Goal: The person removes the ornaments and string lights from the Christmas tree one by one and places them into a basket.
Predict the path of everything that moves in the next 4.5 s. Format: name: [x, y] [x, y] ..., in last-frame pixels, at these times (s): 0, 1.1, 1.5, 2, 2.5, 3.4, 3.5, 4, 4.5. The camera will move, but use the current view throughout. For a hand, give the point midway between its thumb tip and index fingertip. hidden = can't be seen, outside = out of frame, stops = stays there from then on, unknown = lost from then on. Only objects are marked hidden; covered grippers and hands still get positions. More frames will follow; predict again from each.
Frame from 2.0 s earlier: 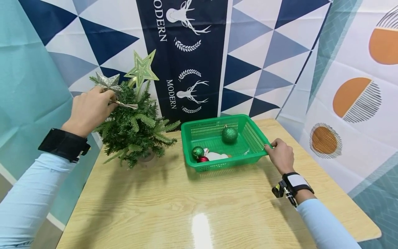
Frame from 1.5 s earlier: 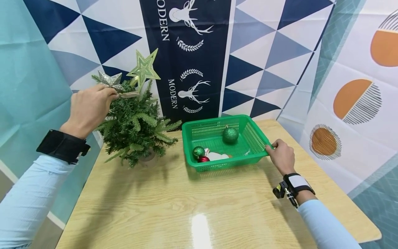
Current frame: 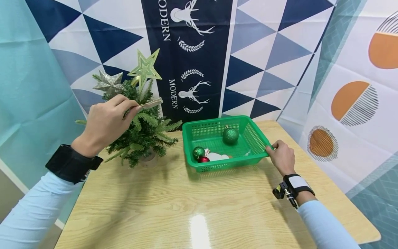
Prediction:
flat beige wooden ornament: [152, 104] [170, 114] [177, 118] [189, 124] [196, 127] [201, 133] [201, 134] [204, 137] [207, 140]
left hand: [144, 109] [164, 116] [171, 121] [182, 126] [191, 130] [197, 135] [197, 136] [201, 138] [205, 141]

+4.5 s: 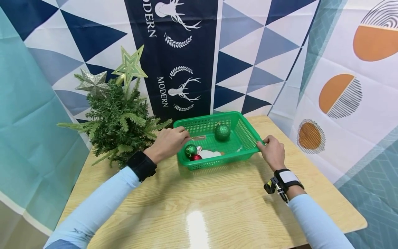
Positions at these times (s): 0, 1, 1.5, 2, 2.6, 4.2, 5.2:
flat beige wooden ornament: [198, 138] [206, 144] [209, 146] [209, 146] [214, 147] [209, 151] [209, 151]
left hand: [196, 139] [204, 145] [207, 146] [207, 146] [210, 145] [75, 73] [86, 87]

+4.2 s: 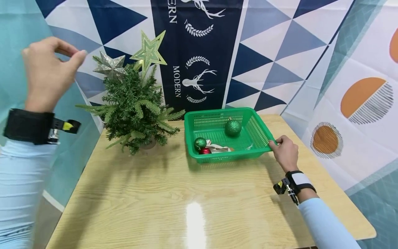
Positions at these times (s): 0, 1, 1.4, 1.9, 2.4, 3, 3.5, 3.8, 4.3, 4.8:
silver glitter star topper: [112, 66] [114, 70] [103, 56] [96, 47] [145, 68] [178, 98] [191, 113] [196, 120] [201, 124] [205, 126]
left hand: [96, 57] [105, 72] [95, 61] [85, 53] [129, 71] [166, 97] [182, 113] [188, 120] [194, 125] [199, 128]

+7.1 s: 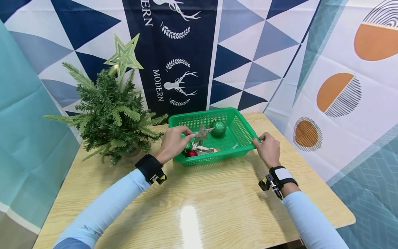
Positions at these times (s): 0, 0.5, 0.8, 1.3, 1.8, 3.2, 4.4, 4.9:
silver glitter star topper: [203, 133] [205, 134] [206, 134] [209, 136] [210, 138] [211, 147] stops
left hand: [200, 135] [203, 135] [206, 135] [208, 137] [211, 138] [213, 144] [108, 61] [107, 59]

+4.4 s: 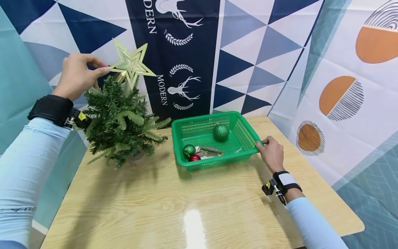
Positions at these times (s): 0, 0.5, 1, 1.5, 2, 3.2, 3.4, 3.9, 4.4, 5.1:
gold star topper: [132, 64] [129, 62] [133, 52] [153, 60] [164, 71] [198, 105] [203, 110] [209, 116] [210, 123] hidden
left hand: [114, 67] [113, 66] [118, 61] [137, 69] [149, 79] [187, 109] [191, 113] [198, 120] [200, 125] unknown

